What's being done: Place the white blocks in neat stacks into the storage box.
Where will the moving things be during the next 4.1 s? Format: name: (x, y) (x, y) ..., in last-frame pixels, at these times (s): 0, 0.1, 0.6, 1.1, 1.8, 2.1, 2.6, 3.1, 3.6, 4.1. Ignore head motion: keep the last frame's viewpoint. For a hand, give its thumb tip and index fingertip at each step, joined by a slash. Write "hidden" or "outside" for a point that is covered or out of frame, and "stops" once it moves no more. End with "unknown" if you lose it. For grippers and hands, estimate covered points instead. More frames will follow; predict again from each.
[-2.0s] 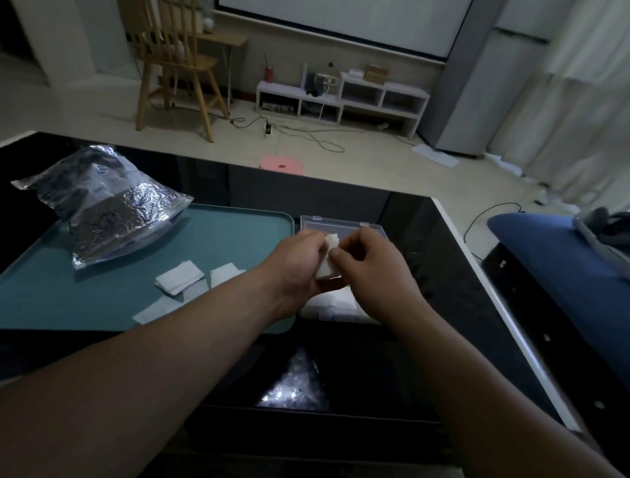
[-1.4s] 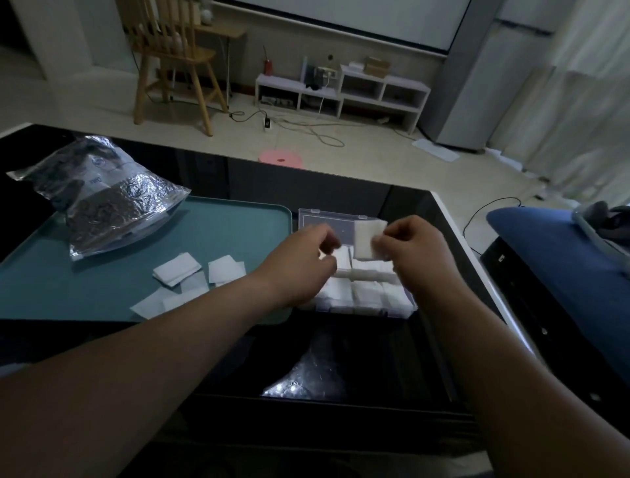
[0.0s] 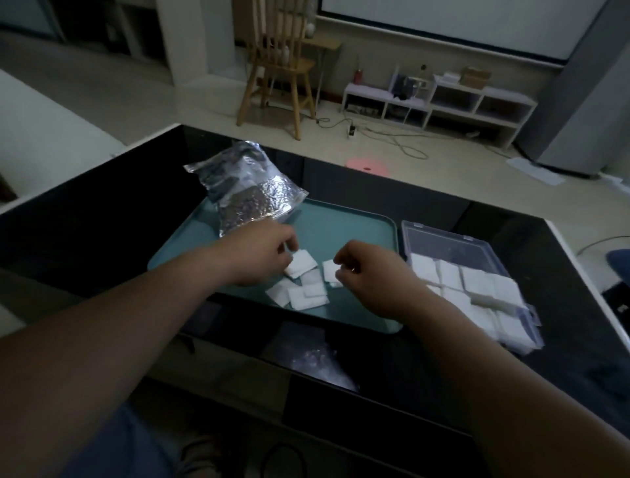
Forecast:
stack of white square pads: (300, 263) (300, 263) (308, 260) (312, 243) (333, 252) (331, 258) (331, 247) (299, 224) (294, 239) (293, 241)
small stack of white pads: (333, 272) (333, 272) (330, 272) (333, 278) (336, 248) (334, 256) (334, 242) hidden hidden hidden
white square pad: (313, 283) (313, 283) (313, 283) (313, 283) (313, 283) (313, 283) (313, 283) (313, 283) (316, 280) (326, 280)
left hand: (289, 255)/(293, 249) (281, 275)/(276, 261) (303, 268)/(296, 249) (309, 241)/(302, 241) (334, 234)/(360, 247) (335, 241)/(356, 248) (321, 238)/(343, 241) (294, 219)/(311, 213) (289, 233)/(306, 228) (293, 237)/(310, 229)
right hand: (340, 270)/(336, 260) (335, 280)/(326, 260) (331, 280)/(338, 264) (334, 285)/(339, 271) (339, 245)/(344, 230) (340, 249)/(351, 240) (347, 236)/(347, 248) (339, 239)/(335, 239) (326, 289)/(327, 278) (334, 279)/(332, 266)

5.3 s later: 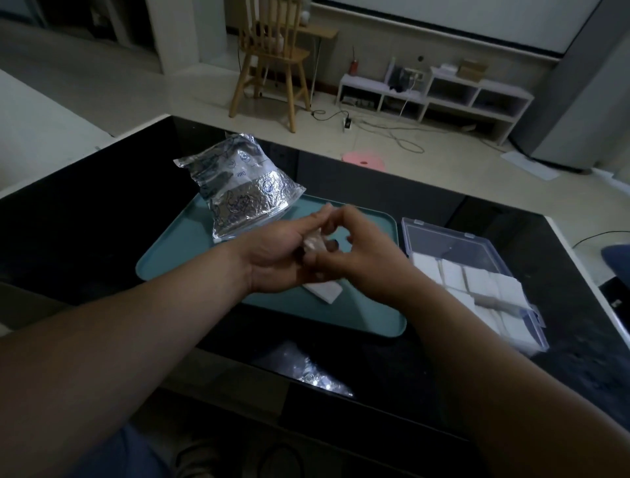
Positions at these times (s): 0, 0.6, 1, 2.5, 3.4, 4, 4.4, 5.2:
stack of white square pads: (315, 242) (311, 263) (314, 247) (392, 291) (400, 282) (479, 281) (512, 303) (492, 320)
folded white pad: (325, 291) (321, 279) (355, 231) hidden hidden hidden hidden hidden
left hand: (334, 208)/(341, 219) (313, 276)/(315, 260) (337, 238)/(333, 232) (412, 242)/(434, 285) (413, 246)/(447, 265) (491, 275)/(495, 271) (475, 314)/(473, 308) (483, 333)/(489, 315)
right hand: (306, 258)/(323, 236) (333, 285)/(336, 277) (358, 254)/(358, 248) (376, 307)/(398, 281) (399, 307)/(419, 285) (482, 274)/(500, 279) (524, 311)/(528, 304) (505, 317)/(507, 317)

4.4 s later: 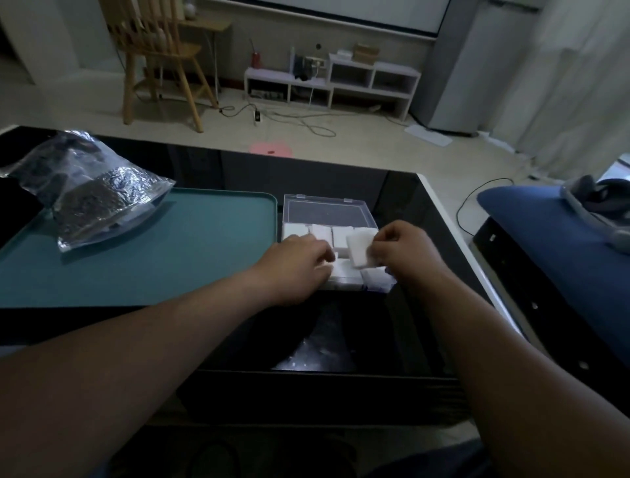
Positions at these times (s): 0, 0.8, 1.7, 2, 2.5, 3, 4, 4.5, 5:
silver foil bag: (89, 188) (89, 188) (89, 188) (107, 192) (135, 202) (130, 209) (123, 202) stops
stack of white square pads: (361, 248) (352, 268) hidden hidden hidden hidden hidden hidden hidden
bunch of white pads: hidden hidden hidden hidden hidden hidden (207, 257) (204, 256) (216, 216)
left hand: (329, 264)/(331, 260) (338, 279)/(346, 263) (37, 158)/outside (76, 168)/(62, 159) (102, 194)/(92, 206) (79, 203)/(80, 216) (119, 169)/(126, 168) (186, 261)/(193, 259) (224, 233)/(209, 183)
right hand: (371, 253)/(373, 246) (363, 263)/(368, 263) (139, 205)/(141, 208) (128, 202)/(118, 194) (91, 223)/(114, 207) (77, 231)/(102, 223) (201, 286)/(204, 233) (211, 255)/(227, 258) (217, 217)/(222, 234)

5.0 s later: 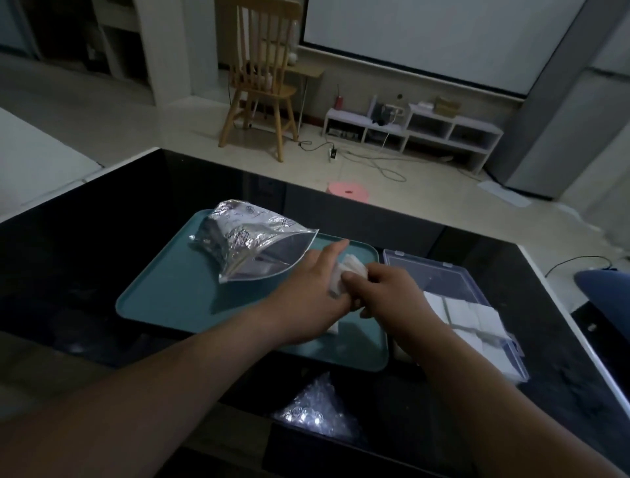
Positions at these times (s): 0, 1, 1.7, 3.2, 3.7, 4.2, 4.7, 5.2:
bunch of white pads: (348, 273) (333, 271) (289, 301) (418, 319) (454, 319) (510, 310) (501, 347) (497, 351)
left hand: (358, 294)/(347, 239) (348, 281)/(353, 260) (303, 284)/(313, 285) (426, 281)/(450, 305) (458, 307)/(471, 297) (476, 310)/(488, 301) (479, 335)/(480, 330) (475, 341)/(486, 332)
right hand: (348, 274)/(349, 291) (361, 261)/(341, 282) (324, 308)/(333, 313) (417, 333)/(435, 323) (461, 314)/(459, 318) (519, 314)/(515, 318) (515, 350)/(518, 347) (512, 354)/(516, 335)

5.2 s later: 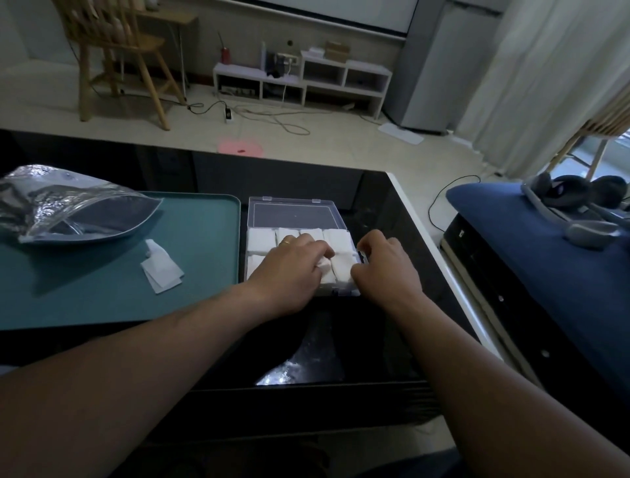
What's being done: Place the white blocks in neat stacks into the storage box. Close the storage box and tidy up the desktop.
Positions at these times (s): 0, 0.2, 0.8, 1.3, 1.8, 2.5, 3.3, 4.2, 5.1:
clear plastic storage box: (300, 246) (300, 246) (300, 246) (300, 246) (300, 246) (300, 246) (300, 246) (302, 251) (302, 259)
thin stack of white pads: hidden hidden (288, 224) (320, 227) (350, 261) hidden hidden hidden hidden
left hand: (316, 263)/(330, 252) (306, 262)/(323, 246) (288, 194)/(314, 208) (309, 212)/(317, 226) (308, 249)/(303, 243) (295, 261)/(291, 231) (300, 256)/(297, 230) (259, 195)/(251, 206) (262, 262)/(265, 247)
right hand: (356, 266)/(358, 249) (355, 258)/(351, 258) (305, 223)/(293, 233) (325, 229)/(326, 236) (358, 262)/(357, 268) (306, 260)/(313, 232) (306, 256)/(313, 228) (350, 220)/(345, 227) (357, 268)/(359, 253)

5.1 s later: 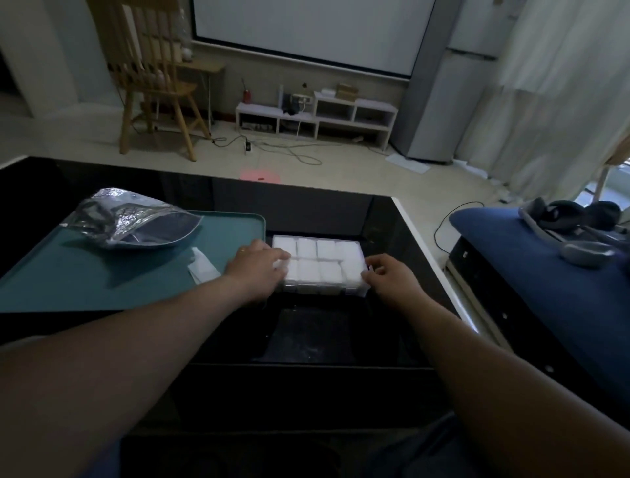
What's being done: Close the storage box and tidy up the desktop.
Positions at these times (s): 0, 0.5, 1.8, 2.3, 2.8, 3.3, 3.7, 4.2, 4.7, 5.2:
silver foil bag: (132, 220) (132, 220) (132, 220) (132, 220) (132, 220) (132, 220) (153, 218) (149, 207) (151, 208) (166, 201)
clear plastic storage box: (318, 264) (319, 258) (319, 259) (318, 227) (316, 201) stops
crumpled white pad: (203, 267) (203, 267) (203, 267) (203, 267) (203, 267) (203, 267) (189, 267) (162, 223) (141, 229) hidden
left hand: (285, 266)/(286, 254) (306, 286)/(292, 264) (298, 279)/(295, 265) (300, 240)/(297, 234) (299, 212)/(294, 210) (194, 194)/(201, 185) (144, 228)/(115, 191) (129, 227)/(101, 202) (111, 225)/(100, 198) (111, 200)/(114, 195)
right hand: (364, 273)/(365, 261) (337, 285)/(358, 264) (350, 278)/(356, 264) (345, 240)/(348, 234) (340, 211)/(342, 206) (219, 242)/(223, 240) (196, 269)/(201, 264) (162, 226)/(158, 226) (152, 228)/(148, 227) (128, 205)/(131, 216)

